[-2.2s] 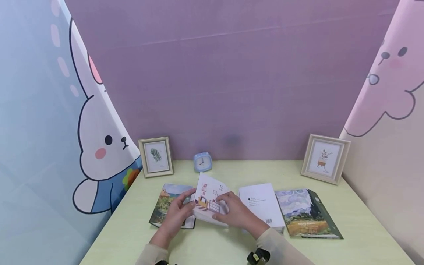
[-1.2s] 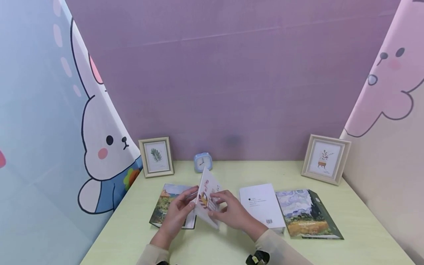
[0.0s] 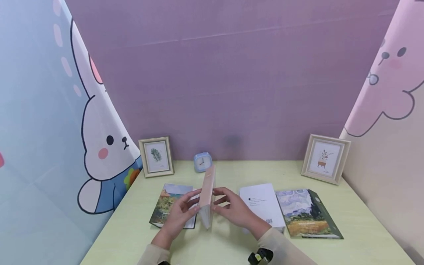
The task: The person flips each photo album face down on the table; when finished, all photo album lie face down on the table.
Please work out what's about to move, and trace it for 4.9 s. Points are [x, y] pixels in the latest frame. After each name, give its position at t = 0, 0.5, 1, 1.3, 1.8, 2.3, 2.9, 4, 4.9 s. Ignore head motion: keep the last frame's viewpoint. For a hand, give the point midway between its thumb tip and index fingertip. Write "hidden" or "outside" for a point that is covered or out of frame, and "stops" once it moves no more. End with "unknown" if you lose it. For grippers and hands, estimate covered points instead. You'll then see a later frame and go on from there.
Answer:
white illustrated photo album with pink spine: [208, 197] [212, 197] [216, 198] [218, 199] [220, 199] [220, 200] [221, 201] [219, 204] [218, 207]
left hand: [198, 198] [203, 203] [207, 206] [208, 208] [209, 210] [210, 210] [209, 212] [210, 216] [211, 218]
right hand: [211, 198] [216, 195] [220, 197] [224, 198] [229, 200] [228, 203] [230, 205] [232, 214] [232, 221]

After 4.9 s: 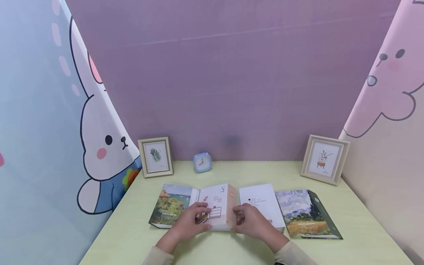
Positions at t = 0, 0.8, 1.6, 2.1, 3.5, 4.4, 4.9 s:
left hand: [211, 218] [211, 220] [211, 220] [206, 212] [160, 198] [159, 201] [158, 202]
right hand: [231, 221] [235, 228] [231, 224] [228, 218] [197, 221] [185, 226] [182, 227]

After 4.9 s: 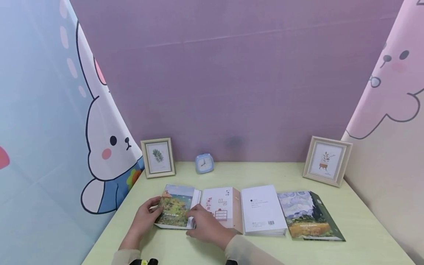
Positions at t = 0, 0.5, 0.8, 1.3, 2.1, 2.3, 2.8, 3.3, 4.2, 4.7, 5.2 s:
green photo album with coastal garden painting cover: [177, 207] [177, 206] [177, 204] [177, 203] [178, 201] [178, 201] [179, 201] [180, 201] [186, 201] [188, 202] [189, 203]
left hand: [160, 203] [160, 200] [159, 197] [159, 196] [162, 196] [163, 197] [164, 198] [168, 198] [177, 202] [179, 204] [180, 205]
right hand: [184, 227] [183, 228] [184, 227] [183, 224] [182, 218] [182, 216] [181, 216] [182, 211] [190, 199] [192, 199] [193, 201]

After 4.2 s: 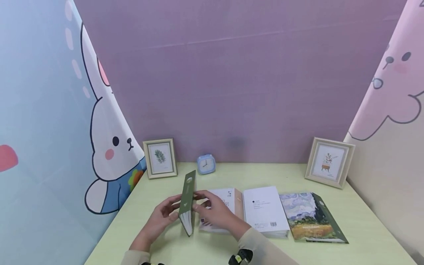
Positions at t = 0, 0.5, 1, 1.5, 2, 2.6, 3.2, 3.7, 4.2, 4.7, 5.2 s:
green photo album with coastal garden painting cover: [187, 202] [190, 202] [191, 203] [190, 204] [189, 204] [186, 207] [185, 208] [183, 209] stops
left hand: [178, 202] [181, 204] [182, 205] [181, 206] [180, 206] [181, 210] [180, 212] [179, 213] stops
right hand: [192, 200] [194, 199] [195, 201] [198, 202] [196, 204] [197, 213] [197, 215] [194, 217] [192, 222] stops

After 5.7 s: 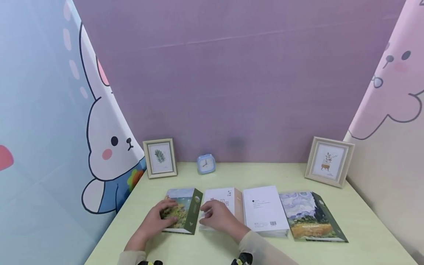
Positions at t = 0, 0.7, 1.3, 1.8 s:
left hand: [176, 211] [177, 200] [175, 190] [171, 188]
right hand: [199, 217] [227, 207] [272, 188] [302, 188]

